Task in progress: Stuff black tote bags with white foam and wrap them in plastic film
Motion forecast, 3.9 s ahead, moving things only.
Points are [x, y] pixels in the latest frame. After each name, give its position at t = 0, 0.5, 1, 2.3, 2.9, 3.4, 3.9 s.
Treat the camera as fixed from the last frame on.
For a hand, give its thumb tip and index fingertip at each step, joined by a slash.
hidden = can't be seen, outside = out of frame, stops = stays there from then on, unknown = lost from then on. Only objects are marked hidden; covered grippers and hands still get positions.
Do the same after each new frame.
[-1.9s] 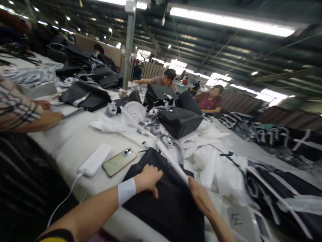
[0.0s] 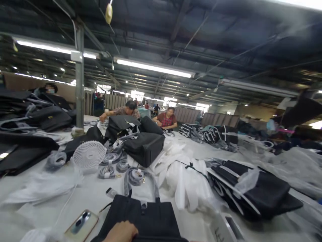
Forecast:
black tote bag: [143, 223] [143, 229] [142, 236] outside [132, 203] outside outside

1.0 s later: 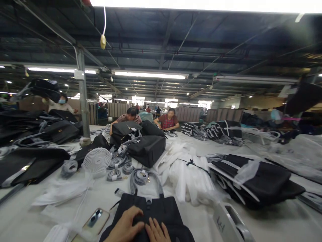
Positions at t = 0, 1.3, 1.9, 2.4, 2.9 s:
black tote bag: [148, 222] [148, 240] [136, 191] outside outside

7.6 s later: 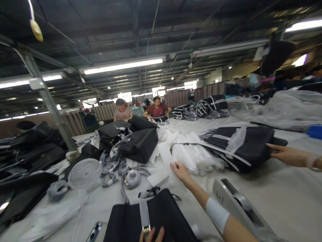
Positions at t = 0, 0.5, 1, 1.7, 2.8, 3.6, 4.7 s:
black tote bag: [148, 222] [148, 222] [172, 213] [172, 203] [162, 223] [162, 206] [159, 205]
white foam strip: [167, 159] [198, 224] [202, 230] [192, 230] [190, 236] [183, 223] [170, 203]
right hand: [170, 163]/[170, 167] [197, 218]/[196, 220] [195, 214]/[193, 211] [179, 210]/[182, 217] outside [191, 233]/outside [173, 204]/[172, 209]

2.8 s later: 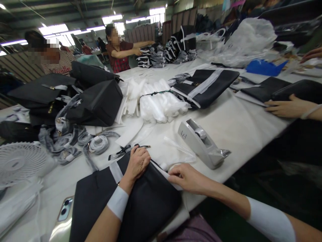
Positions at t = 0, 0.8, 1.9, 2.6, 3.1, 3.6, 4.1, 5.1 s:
black tote bag: [126, 202] [121, 195] [119, 195] [113, 200] [115, 201] [113, 205] [114, 211] [111, 228]
white foam strip: [164, 173] [157, 167] [144, 153] [141, 150] [159, 169] [157, 170] [160, 169] hidden
left hand: [149, 155]/[150, 159] [148, 160]/[151, 160] [147, 162]/[144, 168] [146, 161]/[144, 166] [150, 158]/[146, 161] [154, 160]/[153, 163] [157, 157]/[153, 163] [165, 175]/[166, 170]
right hand: [169, 177]/[174, 185] [164, 173]/[171, 180] [147, 154]/[148, 156] [141, 153]/[142, 154] [166, 177]/[170, 183] [160, 179]/[165, 190] [164, 153]/[164, 166] [166, 192]/[166, 180]

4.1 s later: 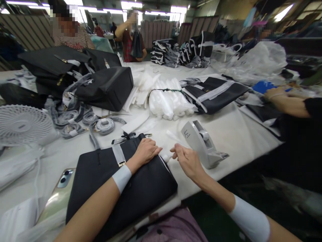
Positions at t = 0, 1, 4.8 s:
black tote bag: [121, 185] [120, 189] [112, 199]
left hand: [161, 148]/[156, 153] [169, 164]/[169, 160] [91, 240]/[108, 196]
right hand: [173, 144]/[169, 156] [166, 179]/[167, 169] unknown

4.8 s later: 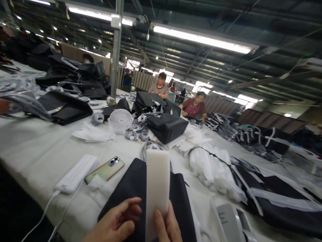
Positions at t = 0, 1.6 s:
black tote bag: [148, 202] [146, 181]
left hand: [132, 215]/[142, 198] [120, 177]/[115, 180]

